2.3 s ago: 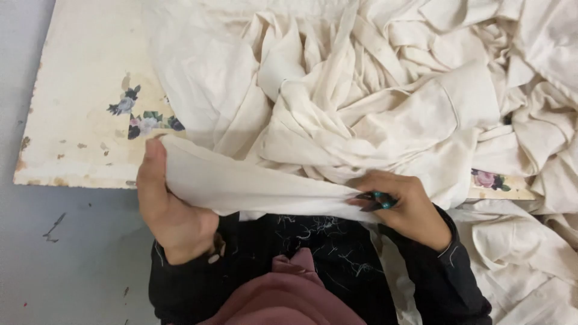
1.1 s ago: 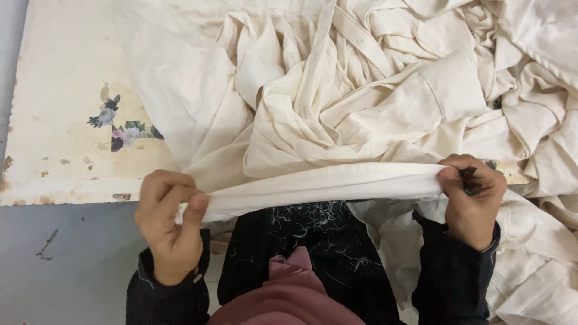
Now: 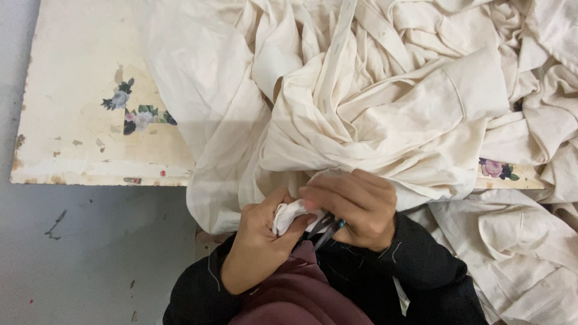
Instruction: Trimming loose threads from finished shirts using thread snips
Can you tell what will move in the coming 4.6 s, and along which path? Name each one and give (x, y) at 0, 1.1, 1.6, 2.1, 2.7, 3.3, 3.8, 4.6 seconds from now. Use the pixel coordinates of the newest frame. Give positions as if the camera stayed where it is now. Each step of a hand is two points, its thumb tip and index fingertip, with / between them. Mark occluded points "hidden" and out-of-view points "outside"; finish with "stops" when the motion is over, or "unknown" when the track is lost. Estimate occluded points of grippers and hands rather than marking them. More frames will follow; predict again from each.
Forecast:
black thread snips: (329, 228) (396, 190) (396, 196) (423, 217) (391, 223) (356, 228) (372, 212) (352, 241)
cream shirt: (316, 140) (322, 144) (326, 138) (329, 138) stops
left hand: (313, 215)/(293, 222) (260, 196)/(235, 222) (311, 202)/(310, 192) (325, 214)/(282, 218) (319, 207)/(304, 211) (328, 212)/(307, 205) (330, 212)/(322, 180) (322, 210)/(316, 239)
right hand: (307, 208)/(302, 193) (363, 190)/(361, 193) (357, 207)/(361, 202) (385, 211)/(388, 191) (346, 217)/(355, 245) (334, 205)/(332, 191) (336, 209)/(327, 189) (327, 220)/(327, 200)

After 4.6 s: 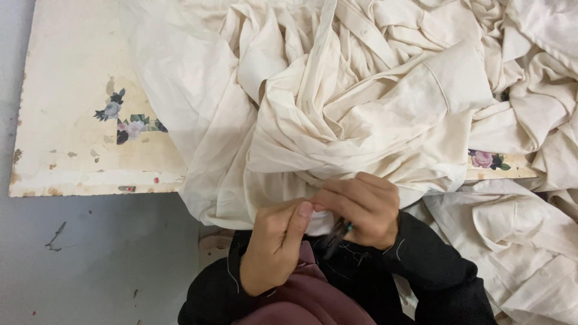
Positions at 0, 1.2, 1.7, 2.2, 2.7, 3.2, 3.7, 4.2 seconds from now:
black thread snips: (338, 235) (417, 181) (438, 142) (558, 19) (509, 30) (503, 29) (524, 30) (421, 52)
cream shirt: (312, 140) (316, 133) (321, 127) (324, 67) (301, 76) (295, 83) (309, 75) (301, 77)
left hand: (307, 206)/(304, 236) (230, 158)/(243, 172) (268, 106)/(288, 143) (231, 24)/(218, 47) (280, 48)/(286, 44) (275, 36)/(264, 64) (288, 91)/(266, 85) (243, 5)/outside
right hand: (312, 216)/(313, 197) (398, 186)/(383, 183) (391, 155)/(385, 142) outside (469, 39)/(479, 32) (465, 35)/(470, 36) outside (378, 55)/(380, 47)

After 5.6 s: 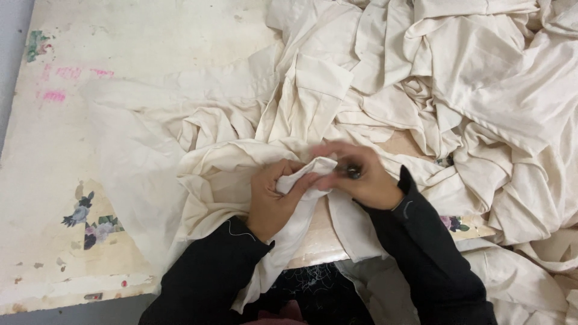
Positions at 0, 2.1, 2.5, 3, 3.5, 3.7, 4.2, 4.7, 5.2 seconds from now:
black thread snips: (350, 172) hidden (397, 153) (441, 172) (397, 197) (383, 205) (371, 201) (421, 171) (382, 243)
cream shirt: (266, 176) (241, 306) (269, 228) (220, 300) outside (254, 268) (272, 250) (278, 237) (280, 248)
left hand: (318, 170)/(292, 188) (184, 305)/(171, 264) (204, 223)/(172, 198) (141, 274)/(140, 263) (129, 286)/(75, 286) (159, 245)/(118, 238) (33, 277)/(11, 281) (261, 261)/(248, 215) (260, 249)/(226, 203)
right hand: (320, 180)/(316, 144) (567, 192)/(544, 174) (379, 146)/(382, 122) (433, 164)/(443, 151) (485, 230)/(479, 219) (370, 196)/(369, 179) (363, 191)/(357, 177) (397, 152)/(409, 144) (368, 209)/(367, 197)

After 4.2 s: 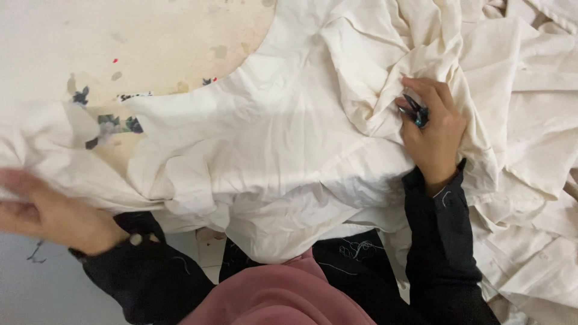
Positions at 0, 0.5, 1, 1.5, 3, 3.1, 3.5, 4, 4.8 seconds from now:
black thread snips: (415, 110) (494, 67) (433, 150) (368, 239) hidden hidden (556, 221) outside outside
cream shirt: (307, 144) (318, 126) (333, 123) (340, 179) hidden (562, 284) outside stops
left hand: (21, 171)/outside (279, 175)/(265, 123) (278, 161)/(240, 107) (260, 158)/(251, 120) (334, 45)/(320, 10) (452, 23)/outside outside (205, 33)/outside outside
right hand: (405, 99)/(403, 80) (466, 41)/(485, 29) (406, 123)/(407, 109) (330, 251)/(322, 218) unknown

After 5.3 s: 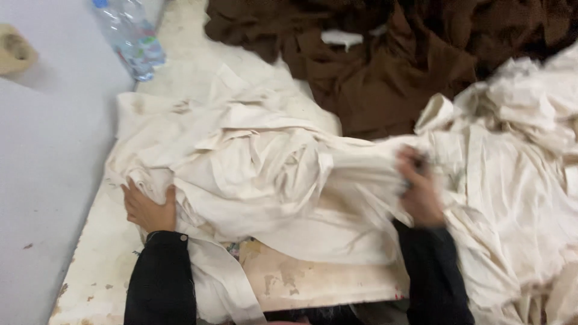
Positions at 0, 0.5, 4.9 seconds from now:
black thread snips: (419, 164) (446, 183) (495, 98)
cream shirt: (163, 162) (170, 174) (170, 174)
cream shirt: (298, 181) (324, 245) (315, 126)
left hand: (173, 188)/(128, 179) (284, 202)/(263, 163) (153, 22)/(175, 17)
right hand: (399, 162)/(406, 157) (417, 180)/(419, 173) (460, 101)/(470, 71)

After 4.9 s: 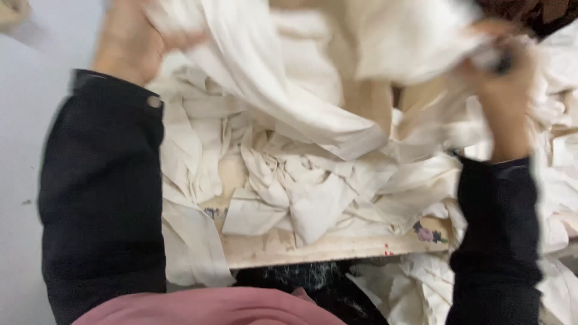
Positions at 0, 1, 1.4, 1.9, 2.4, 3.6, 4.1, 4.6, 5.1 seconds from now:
black thread snips: (497, 60) (414, 139) (413, 131) (393, 148) (393, 106) (367, 138) (365, 126) (369, 133) (370, 122)
cream shirt: (316, 90) (306, 145) (307, 127) (299, 110) (299, 96) (306, 103) (308, 106) (306, 111) (312, 102)
left hand: outside (235, 161)/(257, 166) (342, 200)/(359, 193) (335, 124)/(311, 75) (332, 116)/(300, 72) (338, 130)/(312, 88) (326, 143)/(335, 144) (321, 165)/(332, 151) (329, 123)/(331, 126)
right hand: (462, 64)/(475, 31) (393, 126)/(395, 144) (381, 118)/(382, 112) (354, 150)/(351, 150) (367, 92)/(369, 77) (337, 127)/(337, 121) (357, 131)/(356, 114) (345, 136)/(344, 120) (360, 125)/(367, 109)

